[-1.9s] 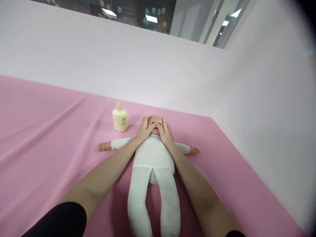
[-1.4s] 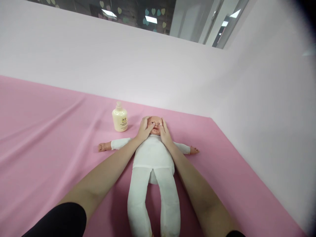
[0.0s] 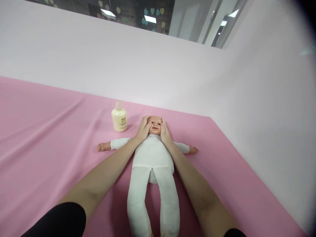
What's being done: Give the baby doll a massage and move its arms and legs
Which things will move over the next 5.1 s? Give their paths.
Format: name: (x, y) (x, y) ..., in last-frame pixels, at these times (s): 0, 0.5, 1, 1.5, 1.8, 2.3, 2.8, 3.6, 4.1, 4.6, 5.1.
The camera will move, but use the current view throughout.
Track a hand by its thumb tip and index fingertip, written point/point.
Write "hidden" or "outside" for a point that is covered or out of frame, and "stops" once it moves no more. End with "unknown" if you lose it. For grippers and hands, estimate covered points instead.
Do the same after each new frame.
right hand: (162, 123)/(162, 117) (164, 122)/(162, 118) (164, 123)/(161, 119) (162, 125)/(159, 120) (163, 126)/(161, 122) (164, 124)/(160, 124) (162, 124)/(160, 121) stops

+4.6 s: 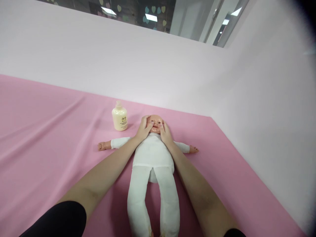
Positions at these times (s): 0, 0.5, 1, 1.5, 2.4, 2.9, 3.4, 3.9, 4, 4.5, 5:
left hand: (152, 122)/(151, 116) (152, 122)/(151, 116) (152, 122)/(151, 116) (151, 122)/(151, 116) (151, 122)/(151, 116) (148, 120)/(151, 116) (146, 120)/(148, 117) unknown

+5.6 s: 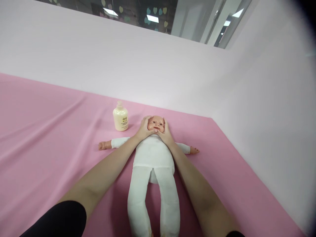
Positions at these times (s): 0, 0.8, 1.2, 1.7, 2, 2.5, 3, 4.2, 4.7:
right hand: (155, 130)/(164, 118) (158, 127)/(164, 117) (163, 124)/(164, 117) (158, 127)/(164, 117) stops

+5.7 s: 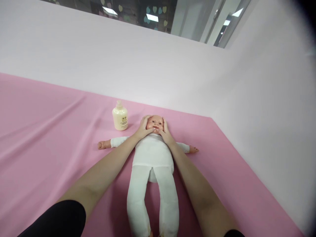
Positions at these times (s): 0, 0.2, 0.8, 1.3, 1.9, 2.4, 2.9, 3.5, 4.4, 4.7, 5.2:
left hand: (155, 129)/(152, 116) (155, 128)/(152, 117) (153, 124)/(152, 116) (148, 120)/(151, 116) (151, 122)/(152, 115) (155, 128)/(149, 115) (150, 125)/(148, 116) (155, 131)/(146, 116) (155, 131)/(146, 117) (151, 129)/(146, 117) (152, 131)/(146, 117)
right hand: (157, 129)/(163, 117) (157, 129)/(163, 117) (158, 126)/(163, 117) (163, 124)/(163, 117) (154, 130)/(164, 117) (157, 127)/(163, 118) (164, 126)/(163, 120) (155, 131)/(160, 121) (156, 132)/(163, 121) (158, 132)/(163, 121) (160, 132)/(162, 121)

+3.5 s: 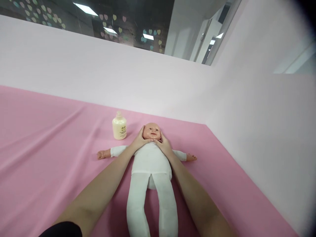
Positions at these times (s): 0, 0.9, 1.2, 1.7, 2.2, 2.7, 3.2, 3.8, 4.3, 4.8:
left hand: (153, 139)/(144, 125) (153, 139)/(144, 125) (149, 138)/(144, 126) (150, 140)/(144, 126) (150, 138)/(144, 126) (147, 137)/(145, 126) (147, 137)/(145, 126) (150, 139)/(144, 126) (145, 139)/(144, 126) unknown
right hand: (153, 139)/(158, 130) (154, 140)/(160, 130) (156, 140)/(160, 129) (157, 140)/(160, 129) (155, 139)/(160, 129) (160, 138)/(159, 129) (159, 138)/(159, 129) (154, 140)/(159, 129) (158, 140)/(159, 129) (160, 139)/(159, 129)

